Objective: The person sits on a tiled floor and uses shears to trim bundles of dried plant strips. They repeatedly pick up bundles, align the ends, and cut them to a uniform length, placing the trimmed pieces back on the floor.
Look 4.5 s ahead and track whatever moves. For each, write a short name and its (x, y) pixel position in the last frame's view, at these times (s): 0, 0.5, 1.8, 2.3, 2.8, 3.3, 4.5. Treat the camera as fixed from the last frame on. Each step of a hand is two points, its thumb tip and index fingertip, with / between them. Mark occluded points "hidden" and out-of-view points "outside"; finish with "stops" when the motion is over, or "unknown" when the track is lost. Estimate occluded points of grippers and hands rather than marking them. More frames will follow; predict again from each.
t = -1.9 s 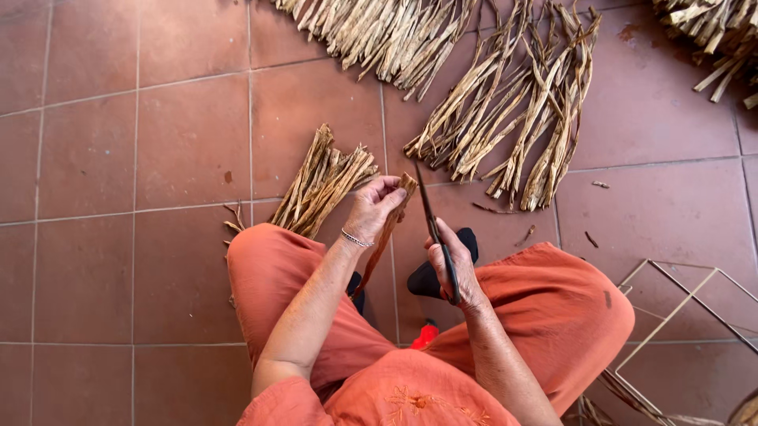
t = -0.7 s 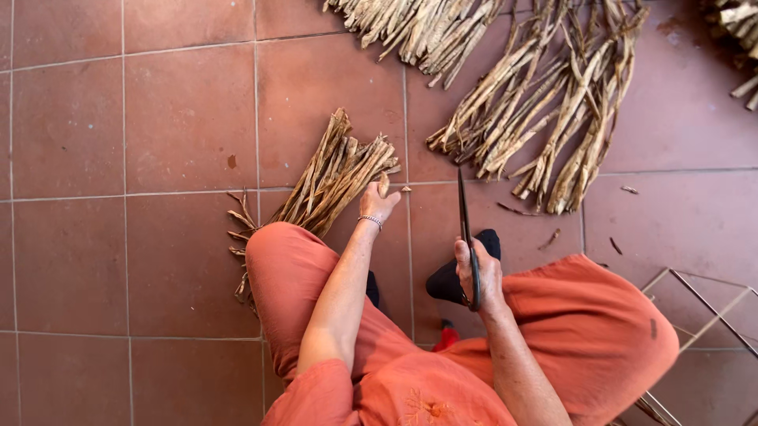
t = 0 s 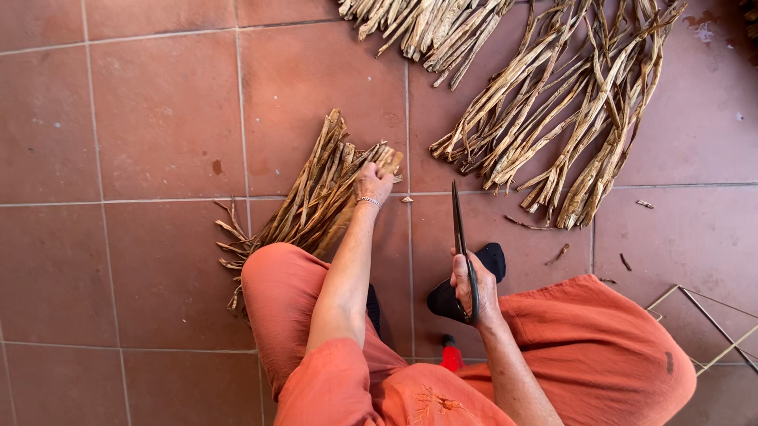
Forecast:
black-handled metal shears: (462, 252) (455, 248) (468, 251) (451, 239) (449, 243) (478, 233) (465, 233)
few dried plant strips: (346, 213) (412, 240) (382, 237) (416, 239) (414, 255) (401, 247) (409, 242)
left hand: (389, 168)/(383, 166) (434, 207)/(433, 201) (431, 181)/(417, 170) (435, 192)/(434, 190) (429, 191)/(429, 187) (412, 193)/(409, 188) (382, 201)/(367, 187)
right hand: (457, 257)/(454, 252) (451, 255)/(453, 240) (472, 251)/(454, 254) (448, 244)/(447, 241) (441, 249)/(444, 247) (481, 235)/(462, 237) (466, 233)/(452, 238)

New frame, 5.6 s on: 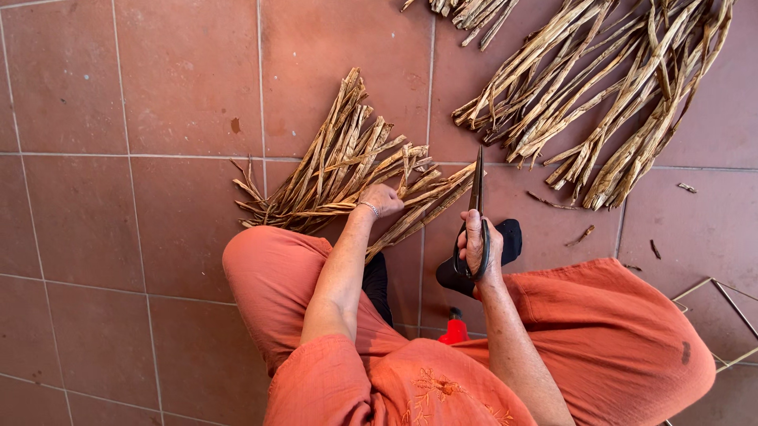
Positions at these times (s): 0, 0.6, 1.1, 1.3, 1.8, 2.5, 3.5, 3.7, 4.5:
black-handled metal shears: (475, 213) (463, 212) (432, 202) (430, 202) (445, 201) (464, 221) (445, 212) (445, 210) (494, 199)
left hand: (401, 206)/(400, 208) (393, 154)/(390, 153) (397, 168)/(405, 168) (396, 170)/(402, 174) (396, 166)/(404, 165) (427, 181)/(423, 175) (427, 165)/(424, 164) (429, 171)/(427, 170) (417, 204)/(421, 195)
right hand: (473, 213)/(461, 219) (460, 215)/(451, 217) (432, 198)/(421, 205) (429, 197)/(420, 202) (443, 194)/(434, 207) (459, 208)/(451, 222) (438, 205)/(439, 219) (441, 201)/(439, 219) (499, 192)/(479, 193)

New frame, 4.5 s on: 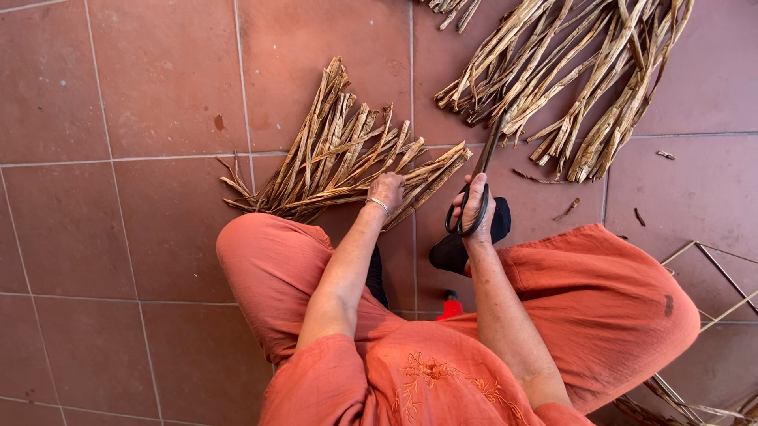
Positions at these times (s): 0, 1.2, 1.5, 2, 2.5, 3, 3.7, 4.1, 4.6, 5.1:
black-handled metal shears: (478, 178) (432, 190) (451, 188) (444, 190) (421, 182) (418, 179) (412, 169) (412, 169) (430, 166) (426, 174)
small bundle of dried plant strips: (326, 154) (326, 154) (326, 154) (331, 155) (324, 160) (327, 171) (327, 165) (327, 165) (327, 165) (336, 165)
left hand: (405, 191)/(409, 182) (410, 157)/(414, 161) (407, 164)/(398, 144) (367, 179)/(361, 160) (355, 187)/(352, 173) (362, 142)/(352, 140) (382, 143)/(383, 139) (387, 145)/(390, 142) (398, 153)/(395, 144) (383, 144)/(376, 134)
right hand: (483, 169)/(464, 173) (429, 184)/(428, 184) (442, 179)/(440, 195) (432, 183)/(432, 201) (414, 175)/(408, 189) (412, 174)/(405, 184) (409, 165)/(405, 183) (405, 167)/(407, 178) (424, 158)/(417, 171) (419, 169)/(418, 182)

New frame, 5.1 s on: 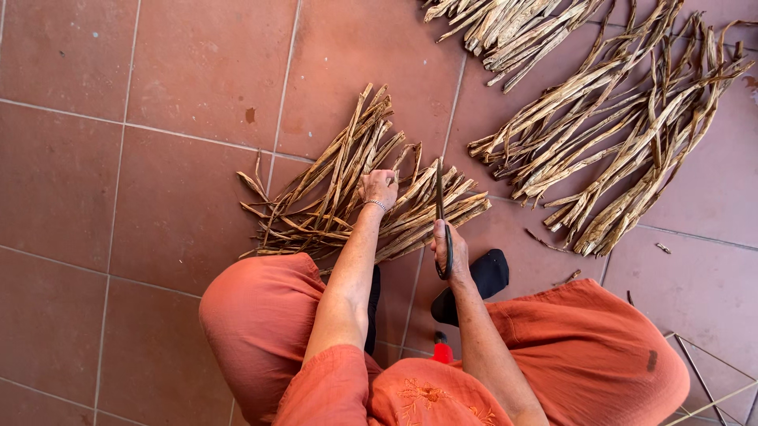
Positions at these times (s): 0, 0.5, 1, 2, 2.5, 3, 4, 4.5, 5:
black-handled metal shears: (441, 220) (432, 220) (439, 218) (429, 216) (431, 216) (437, 215) (426, 219) (423, 214) (420, 215)
left hand: (403, 180)/(398, 169) (407, 187)/(409, 182) (409, 189)/(410, 183) (402, 189)/(402, 187) (398, 196)/(404, 202) (405, 198)/(408, 203) (387, 166)/(383, 162) (395, 184)/(396, 186) (400, 188)/(399, 191)
right hand: (437, 215)/(431, 224) (429, 212)/(422, 224) (433, 208)/(429, 224) (429, 209)/(419, 228) (424, 209)/(421, 224) (437, 206)/(423, 216) (423, 211)/(416, 234) (420, 206)/(415, 228) (418, 209)/(411, 219)

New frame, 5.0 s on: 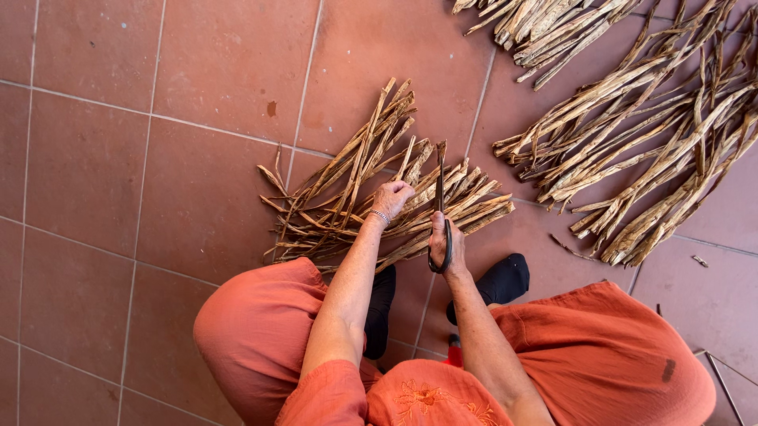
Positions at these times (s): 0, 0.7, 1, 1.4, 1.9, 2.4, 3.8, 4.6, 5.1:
left hand: (419, 186)/(418, 188) (420, 189)/(414, 193) (406, 166)/(394, 149) (384, 175)/(376, 168) (380, 155)/(381, 162) (403, 181)/(406, 178) (412, 176)/(411, 175) (405, 167)/(409, 164) (408, 171)/(411, 170)
right hand: (437, 208)/(429, 218) (455, 201)/(440, 210) (438, 206)/(430, 220) (429, 216)/(426, 238) (432, 210)/(423, 223) (444, 209)/(432, 220) (442, 203)/(430, 226) (442, 201)/(431, 208) (434, 204)/(428, 197)

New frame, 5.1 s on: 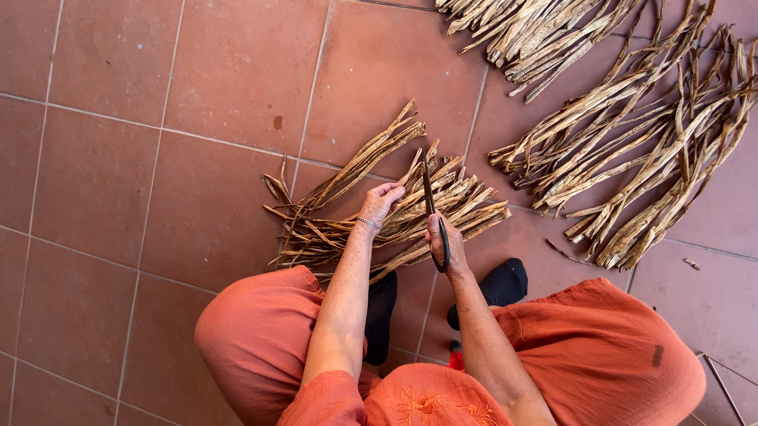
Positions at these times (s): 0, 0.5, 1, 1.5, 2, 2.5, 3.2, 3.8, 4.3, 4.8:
black-handled metal shears: (432, 217) (445, 212) (537, 222) (676, 336) (666, 365) (532, 333) (527, 349) stops
small bundle of dried plant strips: (379, 206) (379, 206) (380, 211) (362, 184) (358, 175) (431, 240) stops
left hand: (407, 182)/(410, 182) (411, 178)/(409, 170) (451, 276)/(452, 260) (407, 211)/(402, 184) (409, 188)/(406, 176) (449, 205)/(459, 187) (428, 182)/(440, 164) (431, 171)/(442, 149) stops
right hand: (432, 212)/(426, 207) (443, 207)/(431, 213) (542, 216)/(520, 211) (697, 343)/(652, 308) (664, 358)/(653, 347) (511, 340)/(548, 334) outside outside outside outside

